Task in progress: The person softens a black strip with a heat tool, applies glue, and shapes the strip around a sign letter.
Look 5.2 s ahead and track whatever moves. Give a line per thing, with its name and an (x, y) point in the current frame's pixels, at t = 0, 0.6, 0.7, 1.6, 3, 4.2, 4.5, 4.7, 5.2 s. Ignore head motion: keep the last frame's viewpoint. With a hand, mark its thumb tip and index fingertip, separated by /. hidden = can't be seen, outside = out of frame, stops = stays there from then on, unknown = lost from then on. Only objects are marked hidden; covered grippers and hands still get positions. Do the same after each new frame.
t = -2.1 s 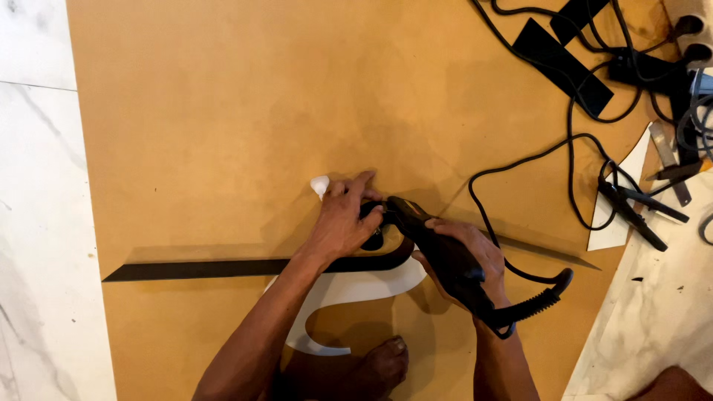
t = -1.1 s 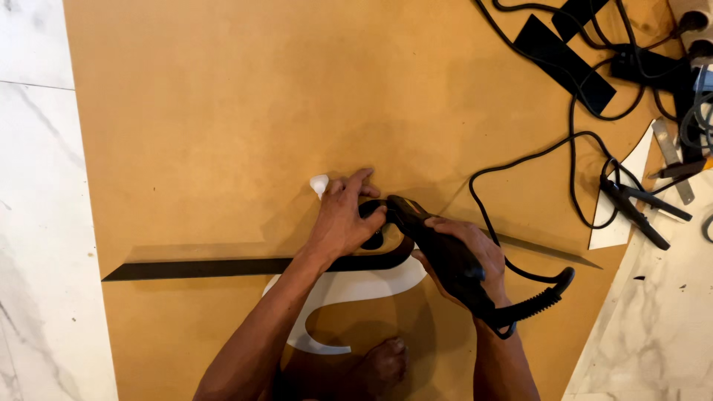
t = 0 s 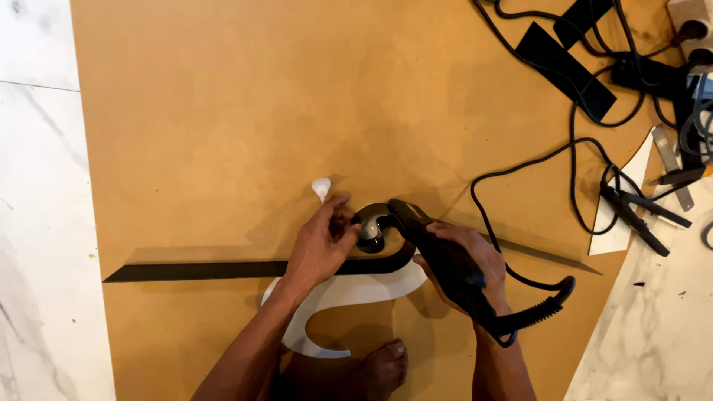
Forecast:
black corded heat tool (hair straightener): (449, 266) (449, 266) (449, 267) (453, 266) (444, 261) (449, 268) (456, 269) (452, 272) (440, 252)
left hand: (358, 229)/(347, 200) (358, 225)/(344, 198) (358, 225)/(344, 198) (364, 241)/(349, 210) (344, 279)/(342, 244) (332, 266)/(333, 268) (330, 268)/(334, 266) (330, 269)/(334, 269) (329, 260)/(335, 256)
right hand: (415, 252)/(441, 221) (417, 256)/(435, 234) (418, 256)/(435, 233) (424, 255)/(439, 235) (418, 262)/(436, 236) (421, 264)/(439, 239) (429, 263)/(447, 238) (423, 262)/(439, 239) (411, 243)/(426, 217)

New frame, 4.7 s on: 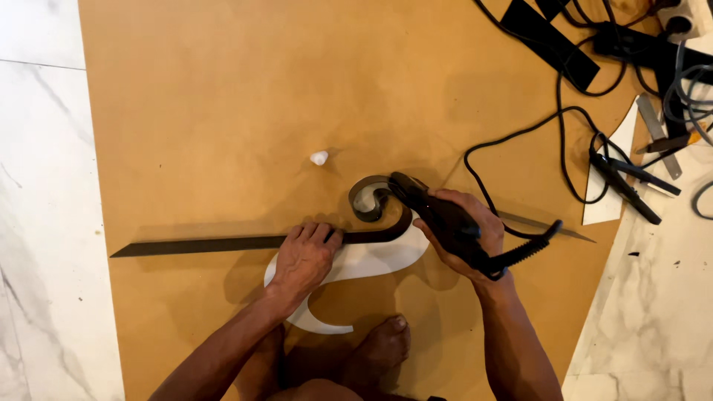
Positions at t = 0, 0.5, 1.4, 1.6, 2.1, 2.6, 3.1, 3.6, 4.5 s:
black corded heat tool (hair straightener): (447, 225) (435, 206) (417, 175) (422, 171) (387, 189) (388, 186) (390, 187) (385, 209) (403, 206)
long black strip with curled end: (343, 237) (341, 230) (365, 225) (366, 226) (343, 236) (335, 234) (338, 233) (325, 244) (317, 246)
white S-shaped sign letter: (358, 261) (358, 251) (379, 242) (380, 244) (357, 252) (343, 252) (351, 250) (336, 260) (329, 260)
left hand: (330, 241)/(334, 242) (329, 234)/(335, 230) (357, 236)/(360, 224) (356, 238)/(360, 228) (335, 248)/(340, 236) (333, 215)/(301, 185) (328, 250)/(336, 246) (313, 253)/(320, 255) (312, 194)/(306, 180)
right hand: (419, 218)/(434, 193) (406, 200)/(420, 172) (391, 178)/(398, 149) (396, 177)/(399, 148) (362, 189)/(364, 165) (360, 191)/(363, 163) (360, 192)/(365, 163) (359, 210)/(362, 183) (375, 205)/(382, 180)

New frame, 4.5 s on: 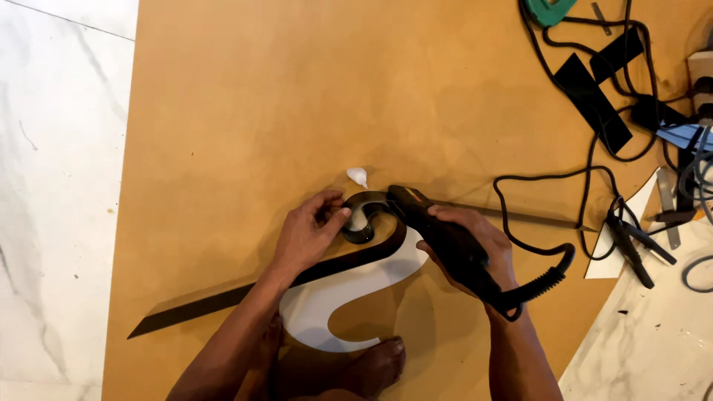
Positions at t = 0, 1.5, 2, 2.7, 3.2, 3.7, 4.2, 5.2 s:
left hand: (348, 211)/(341, 194) (349, 209)/(342, 193) (357, 206)/(348, 186) (359, 206)/(349, 187) stops

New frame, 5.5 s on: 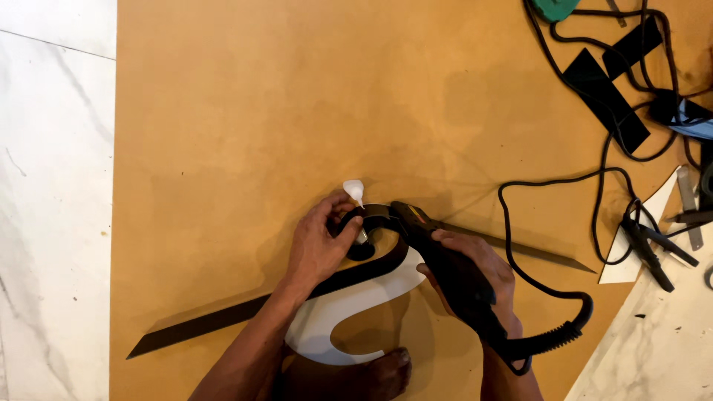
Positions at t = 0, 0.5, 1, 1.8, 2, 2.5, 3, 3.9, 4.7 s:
long black strip with curled end: (344, 276) (345, 283) (345, 283) (359, 281) (359, 279) (373, 277) (374, 275) (349, 284) (351, 280)
small white glue bottle: (353, 189) (353, 189) (350, 194) (383, 278) (381, 266) (377, 244) (378, 244) (346, 173) (347, 171)
left hand: (360, 219)/(349, 196) (345, 205)/(345, 174) (353, 204)/(354, 188) (383, 285)/(388, 283) (380, 270)/(383, 272) (378, 244)/(379, 253) (377, 244)/(378, 252) (347, 178)/(348, 165) (360, 222)/(342, 191)
right hand: (415, 272)/(439, 240) (422, 264)/(439, 239) (423, 262)/(441, 240) (429, 257)/(444, 232) (424, 264)/(439, 237) stops

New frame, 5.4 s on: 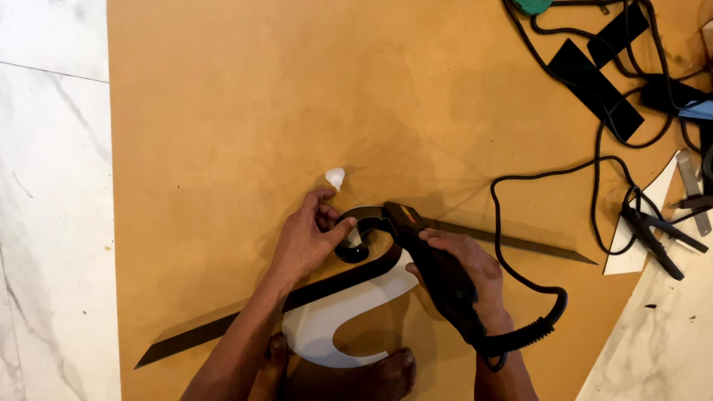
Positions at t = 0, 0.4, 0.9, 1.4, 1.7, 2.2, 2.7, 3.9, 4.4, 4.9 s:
left hand: (352, 223)/(333, 197) (357, 219)/(333, 195) (357, 218)/(333, 196) (362, 217)/(335, 195) (363, 217)/(334, 195) (372, 216)/(335, 193) (372, 214)/(334, 191) (379, 215)/(334, 189) (376, 213)/(335, 191) (370, 216)/(337, 194)

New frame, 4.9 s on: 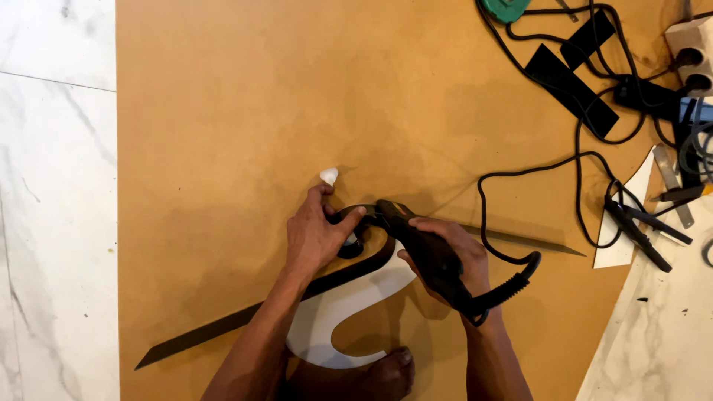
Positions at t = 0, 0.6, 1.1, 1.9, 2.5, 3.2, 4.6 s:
black corded heat tool (hair straightener): (429, 257) (430, 257) (429, 257) (431, 256) (431, 253) (431, 253) (447, 268)
left hand: (363, 212)/(332, 194) (352, 214)/(358, 207) (347, 219)/(352, 212) (340, 222)/(333, 208) (340, 221)/(333, 206) (336, 225)/(334, 205) (336, 231)/(329, 211)
right hand: (403, 250)/(414, 225) (404, 252)/(414, 224) (402, 251)/(413, 225) (402, 249)/(415, 225) (401, 247)/(414, 225) (402, 248)/(415, 225) (416, 254)/(431, 231)

